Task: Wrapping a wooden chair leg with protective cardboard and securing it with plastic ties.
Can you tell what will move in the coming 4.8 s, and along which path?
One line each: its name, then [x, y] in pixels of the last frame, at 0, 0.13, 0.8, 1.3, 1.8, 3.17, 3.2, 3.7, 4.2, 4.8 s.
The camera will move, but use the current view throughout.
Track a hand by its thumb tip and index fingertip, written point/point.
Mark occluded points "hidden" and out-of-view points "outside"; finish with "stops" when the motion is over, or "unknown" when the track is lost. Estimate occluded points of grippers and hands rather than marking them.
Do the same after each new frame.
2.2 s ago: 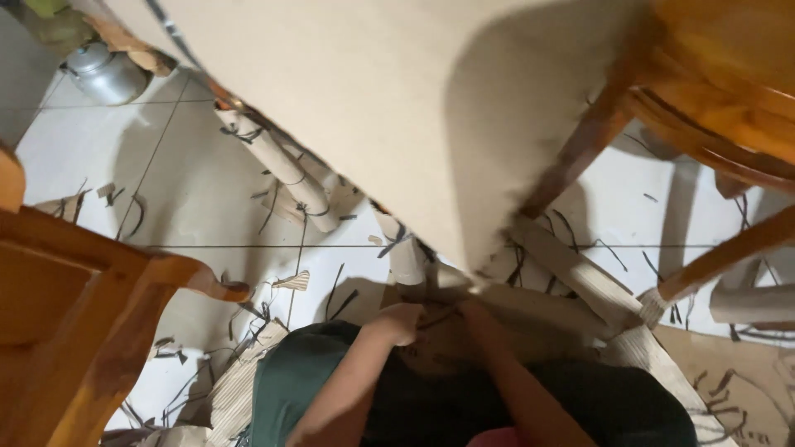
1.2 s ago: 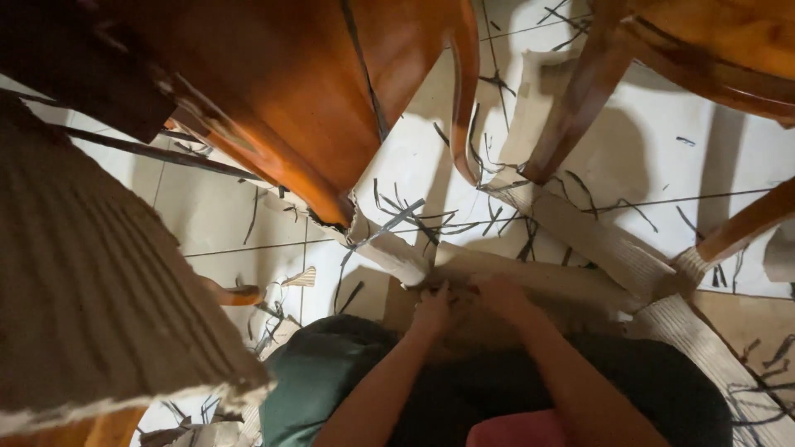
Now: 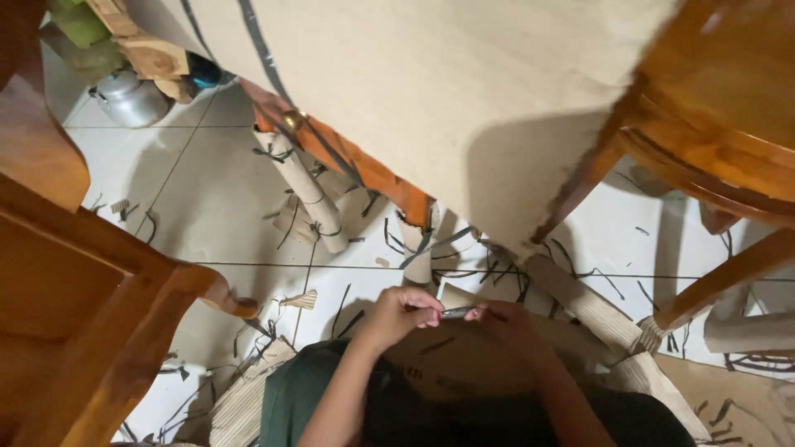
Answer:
black plastic tie: [455, 312] [454, 307] [509, 279] [462, 271] [444, 276] [418, 249] [418, 249] [414, 265] [411, 270] [415, 274]
left hand: [438, 318]/[441, 309] [422, 311]/[425, 301] [424, 289]/[412, 265] [419, 278]/[411, 266] [415, 262]/[414, 258] [419, 258]/[421, 251] [419, 258]/[420, 244] [420, 261]/[418, 252] [417, 262]/[414, 253] [411, 271]/[413, 265]
right hand: [472, 313]/[470, 314] [481, 307]/[480, 307] [508, 288]/[509, 287] [460, 269]/[458, 269] [435, 282]/[443, 274] [450, 273]/[445, 275] [453, 276]/[448, 277] [451, 266]/[446, 271] [420, 280]/[435, 266] [427, 273]/[443, 267]

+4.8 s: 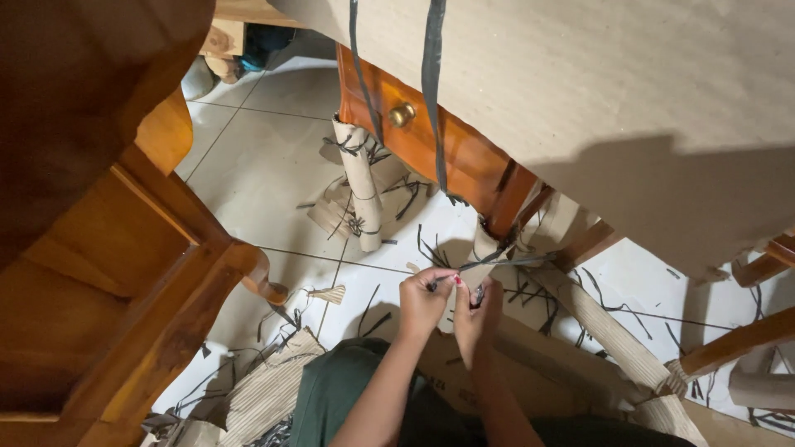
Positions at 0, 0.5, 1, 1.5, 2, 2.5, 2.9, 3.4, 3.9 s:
black plastic tie: [455, 282] [467, 294] [474, 301] [488, 293] [487, 303] [485, 306] [483, 295] [475, 294] [463, 289]
left hand: [454, 278]/[457, 272] [460, 311]/[458, 309] [477, 314]/[481, 315] [466, 298]/[478, 296] [467, 297]/[475, 292] [469, 297]/[481, 294] [468, 299]/[481, 289] [474, 294]/[475, 294] [470, 291]/[471, 286]
right hand: [464, 283]/[481, 279] [462, 295]/[482, 275] [474, 290]/[475, 285] [484, 289]/[471, 306] [482, 310]/[472, 320] [484, 328]/[477, 324] [479, 306]/[471, 308] [487, 301]/[480, 290] [481, 299]/[477, 298]

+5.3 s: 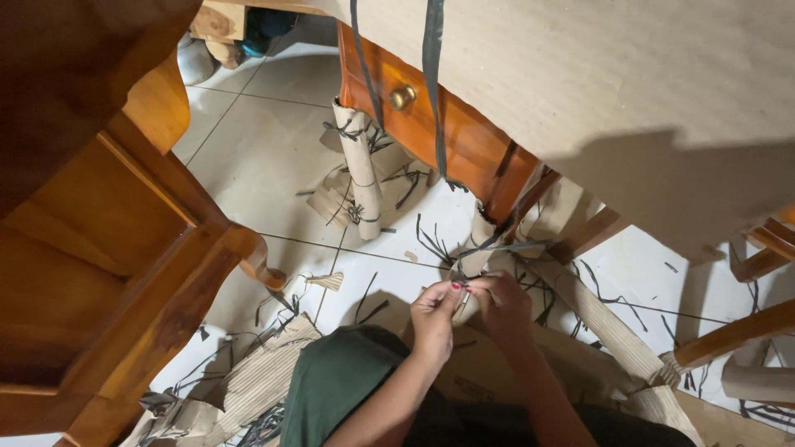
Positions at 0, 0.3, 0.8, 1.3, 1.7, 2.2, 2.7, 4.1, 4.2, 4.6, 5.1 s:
black plastic tie: [461, 284] [462, 281] [466, 276] [465, 276] [461, 279] [469, 273] [475, 277] [480, 279] [482, 280] [473, 277] [466, 278]
left hand: [455, 281]/[457, 281] [434, 274]/[441, 280] [415, 271]/[426, 270] [426, 293]/[456, 281] [481, 295]/[459, 268] [462, 278]/[457, 270] [465, 278]/[470, 279] [472, 279]/[476, 281] [472, 279]/[476, 281] [466, 278]/[468, 279] [462, 275]/[463, 276]
right hand: [474, 284]/[471, 285] [491, 281]/[486, 285] [493, 268]/[494, 274] [496, 272]/[491, 273] [497, 276]/[497, 280] [493, 278]/[497, 277] [494, 278]/[499, 277] [492, 281]/[486, 274] [494, 283]/[489, 267] [488, 289]/[487, 282] [474, 287]/[481, 277]

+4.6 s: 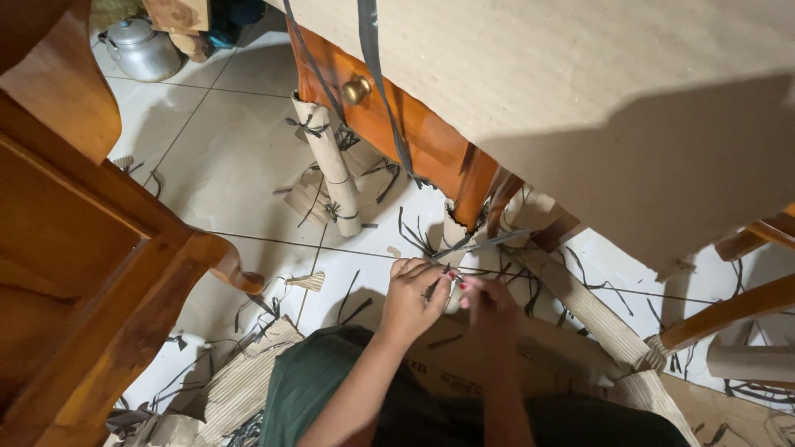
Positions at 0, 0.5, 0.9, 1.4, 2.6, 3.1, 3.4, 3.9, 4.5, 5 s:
black plastic tie: hidden hidden hidden hidden hidden [535, 294] [535, 294] [523, 287] [492, 304] [490, 310]
left hand: [446, 278]/[449, 279] [441, 276]/[442, 277] [450, 307]/[452, 271] [444, 284]/[437, 268] [486, 384]/[493, 369] [516, 374]/[524, 371] [508, 367]/[516, 360] [502, 366]/[501, 363] [475, 331]/[480, 295] [458, 312]/[460, 310]
right hand: [470, 286]/[468, 280] [456, 286]/[462, 276] [455, 282]/[455, 284] [457, 278]/[455, 276] [518, 372]/[517, 362] [540, 311]/[559, 308] [508, 319]/[517, 308] [507, 314]/[504, 289] [488, 310]/[481, 312] [515, 302]/[513, 296]

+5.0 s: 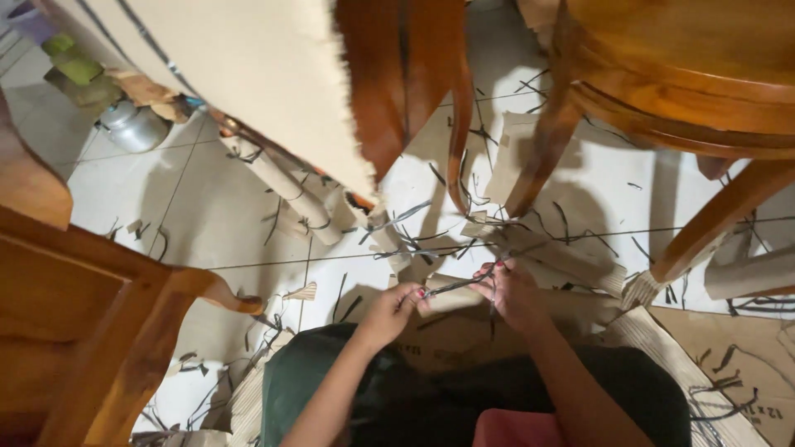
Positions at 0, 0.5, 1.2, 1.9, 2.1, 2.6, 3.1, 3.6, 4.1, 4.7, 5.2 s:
black plastic tie: [455, 284] [422, 295] [429, 280] [421, 293] [427, 287] [413, 286] [417, 293] [419, 286] [419, 283] [420, 250] [429, 262]
left hand: [422, 292]/[426, 290] [407, 290]/[413, 281] [413, 314]/[413, 313] [426, 285]/[431, 285] [413, 283]/[419, 279] [392, 280]/[392, 277] [413, 289]/[412, 274] [416, 286]/[415, 271] [395, 280]/[390, 269] [378, 252]/[379, 238] [393, 275]/[394, 273]
right hand: [490, 272]/[489, 267] [464, 282]/[468, 258] [475, 278]/[467, 275] [454, 304]/[451, 305] [468, 294]/[460, 292] [474, 303]/[475, 311] [424, 319]/[422, 314] [433, 289]/[430, 293] [453, 291]/[455, 287] [463, 245]/[464, 244] [434, 254]/[430, 250]

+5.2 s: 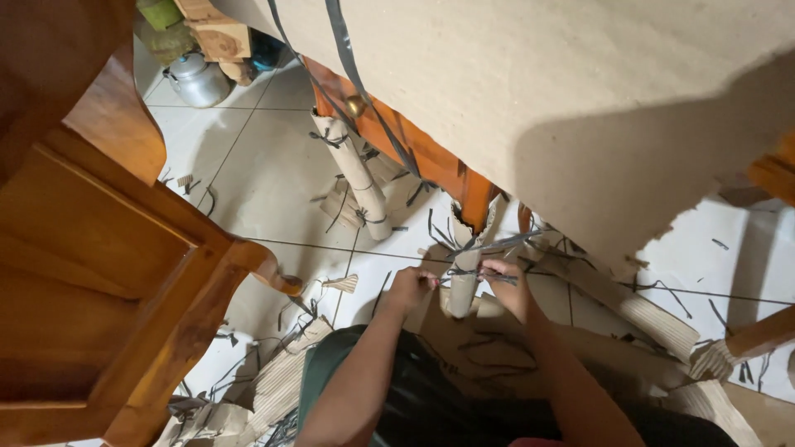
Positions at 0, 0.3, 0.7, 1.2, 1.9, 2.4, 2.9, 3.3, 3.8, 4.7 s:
black plastic tie: [478, 278] [460, 309] [467, 314] [465, 312] [451, 301] [456, 309] [459, 299] [462, 297] [467, 303] [455, 300]
left hand: [436, 282]/[437, 280] [428, 310]/[430, 311] [459, 323]/[461, 321] [460, 313]/[461, 318] [454, 299]/[442, 285] [456, 315]/[453, 316] [434, 305]/[446, 308] [436, 296]/[446, 304] [465, 309]/[469, 298] [443, 294]/[444, 294]
right hand: [481, 270]/[478, 264] [484, 295]/[481, 289] [467, 312]/[469, 308] [461, 320]/[466, 305] [455, 303]/[452, 297] [460, 313]/[458, 309] [476, 297]/[474, 296] [485, 293]/[481, 291] [471, 311]/[470, 308] [462, 302]/[452, 303]

